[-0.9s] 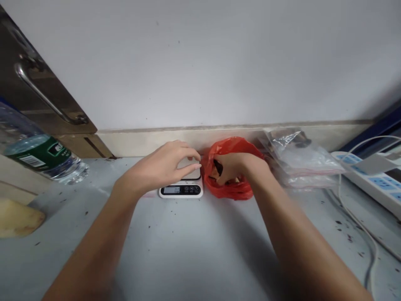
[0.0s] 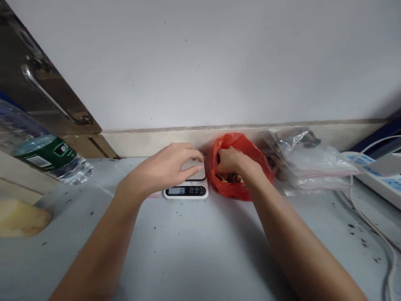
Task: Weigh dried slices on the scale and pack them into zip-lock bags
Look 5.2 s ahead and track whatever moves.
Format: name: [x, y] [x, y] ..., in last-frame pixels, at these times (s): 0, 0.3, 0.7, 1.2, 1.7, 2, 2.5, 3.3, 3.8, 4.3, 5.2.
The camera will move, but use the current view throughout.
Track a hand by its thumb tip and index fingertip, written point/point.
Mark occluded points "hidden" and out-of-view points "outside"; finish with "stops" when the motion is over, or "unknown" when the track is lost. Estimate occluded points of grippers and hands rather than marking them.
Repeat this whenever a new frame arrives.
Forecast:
handful of dried slices: hidden hidden [225, 157] [233, 151] [187, 165] stops
clear zip-lock bag: hidden hidden [143, 189] [143, 189] [143, 189] [143, 189] [143, 189] [143, 189] [143, 189] [138, 185] [139, 175]
left hand: [202, 165]/[202, 169] [201, 165]/[202, 167] [197, 165]/[198, 165] [184, 165]/[185, 159] [169, 173]/[169, 158] [169, 173]/[170, 158] [169, 172]/[170, 159] [171, 175]/[173, 164] [158, 184]/[158, 176] [138, 191]/[147, 190] [137, 167]/[149, 160]
right hand: [223, 176]/[218, 171] [224, 177]/[221, 172] [230, 165]/[227, 164] [229, 156]/[223, 155] [188, 167]/[181, 163] [189, 157]/[188, 153] [197, 152]/[203, 158] [179, 159]/[189, 159] [200, 154]/[207, 159] [223, 160]/[223, 162] [225, 156]/[225, 157]

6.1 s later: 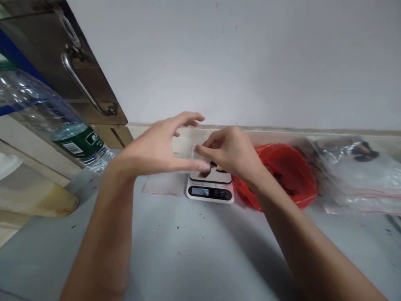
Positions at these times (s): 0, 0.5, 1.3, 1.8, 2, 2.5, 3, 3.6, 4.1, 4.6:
handful of dried slices: [207, 171] [212, 164] [203, 152] [208, 164] [207, 164] [171, 175] [212, 170] [219, 180] [213, 181] [212, 172]
clear zip-lock bag: [185, 159] [178, 159] [190, 157] [174, 168] [176, 171] [179, 162] [212, 157] [222, 169] [221, 166] [219, 159]
left hand: [202, 164]/[201, 127] [190, 179]/[187, 145] [208, 176]/[202, 151] [181, 180]/[183, 158] [179, 186]/[185, 162] [197, 170]/[197, 143] [201, 136]/[200, 136] [214, 143]/[207, 153] [206, 139]/[198, 149] [198, 136]/[192, 148]
right hand: [193, 149]/[207, 160] [213, 159]/[211, 148] [202, 153]/[196, 147] [202, 173]/[199, 163] [205, 173]/[197, 168] [206, 157]/[188, 142] [213, 139]/[223, 138] [215, 143]/[217, 150] [222, 143]/[226, 151] [247, 142]/[246, 148]

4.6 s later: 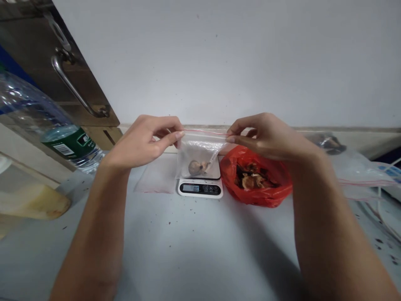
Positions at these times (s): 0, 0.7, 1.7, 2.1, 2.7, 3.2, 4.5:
handful of dried slices: [199, 167] [276, 130] hidden hidden hidden hidden hidden
clear zip-lock bag: [200, 154] [330, 115] [323, 157] [334, 156] [346, 155] stops
handful of dried slices: hidden hidden hidden hidden hidden [247, 170] [199, 162]
left hand: [184, 135]/[180, 146] [271, 132]/[276, 140] [247, 166]/[242, 174] [264, 171]/[257, 183] [245, 170]/[238, 180] [232, 167]/[223, 175] [179, 173]/[179, 164]
right hand: [230, 139]/[230, 145] [315, 120]/[291, 118] [299, 150]/[300, 134] [313, 149]/[318, 127] [278, 154]/[274, 158] [252, 181]/[248, 177] [204, 164]/[196, 152]

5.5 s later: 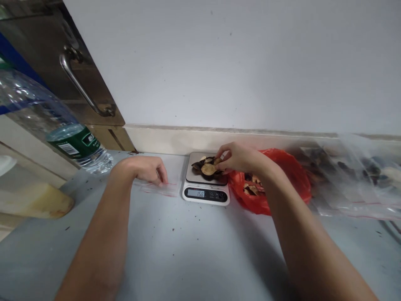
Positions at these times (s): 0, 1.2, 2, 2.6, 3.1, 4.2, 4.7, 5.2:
clear zip-lock bag: [158, 183] [163, 180] [165, 175] [165, 180] [165, 180] [164, 182] [171, 170] [181, 163]
round tan dried slice: [208, 169] [201, 184] [235, 167] [246, 169] [231, 166] hidden hidden hidden
left hand: [159, 186]/[164, 188] [159, 177]/[171, 170] [166, 167]/[173, 161] [169, 175]/[174, 171] [169, 177]/[174, 173] [165, 178]/[172, 175] [184, 161]/[168, 153] [190, 148]/[176, 140]
right hand: [219, 168]/[215, 164] [204, 191]/[210, 183] [242, 165]/[244, 159] [254, 166]/[254, 159] [241, 163]/[241, 157] [258, 163]/[254, 161] [191, 159]/[189, 158] [209, 162]/[201, 163]

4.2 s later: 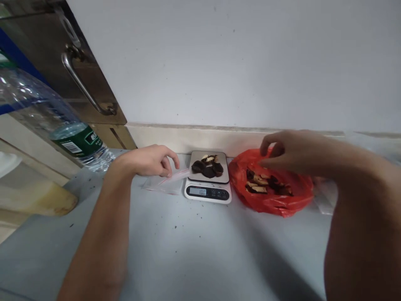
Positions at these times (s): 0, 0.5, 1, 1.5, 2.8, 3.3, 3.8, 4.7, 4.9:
handful of dried slices: [207, 167] [207, 167] [207, 167] [207, 167] [213, 153] [200, 169] [204, 165] [204, 194] [211, 174]
clear zip-lock bag: [167, 180] [175, 169] [186, 162] [192, 153] [184, 166] [183, 163] [171, 171] [203, 177] [214, 165]
left hand: [168, 176]/[174, 174] [186, 159]/[171, 151] [193, 146]/[179, 138] [207, 171]/[204, 132] [200, 179]/[196, 158] [198, 171]/[191, 143] [185, 176]/[182, 152] [202, 139]/[205, 134] [200, 139]/[198, 139]
right hand: [261, 161]/[257, 159] [193, 157]/[192, 156] [211, 160]/[204, 161] [202, 149]/[205, 144] [209, 159]/[208, 159] [202, 146]/[200, 142] [211, 170]/[195, 167] [201, 150]/[217, 152] [204, 147]/[221, 146]

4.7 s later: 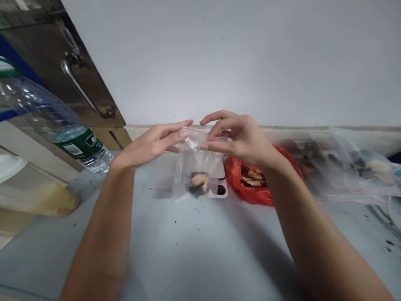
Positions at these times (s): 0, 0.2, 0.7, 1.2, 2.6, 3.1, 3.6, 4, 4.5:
handful of dried slices: [199, 184] [205, 167] [209, 166] [209, 169] [332, 130] [349, 137] hidden hidden hidden
clear zip-lock bag: [195, 166] [205, 156] [208, 157] [207, 155] [380, 125] [368, 152] [377, 148] stops
left hand: [196, 137]/[200, 132] [195, 136]/[193, 137] [203, 138]/[198, 146] [191, 134]/[186, 146] [261, 158]/[257, 166] [292, 181]/[289, 185] [278, 175]/[272, 182] [238, 162]/[230, 173] [242, 193]/[244, 187]
right hand: [195, 146]/[211, 148] [199, 144]/[214, 142] [199, 141]/[203, 151] [216, 136]/[225, 144] [373, 117]/[346, 105] [330, 170]/[318, 142] [343, 136]/[320, 129] [266, 171]/[267, 173] [265, 183]/[273, 180]

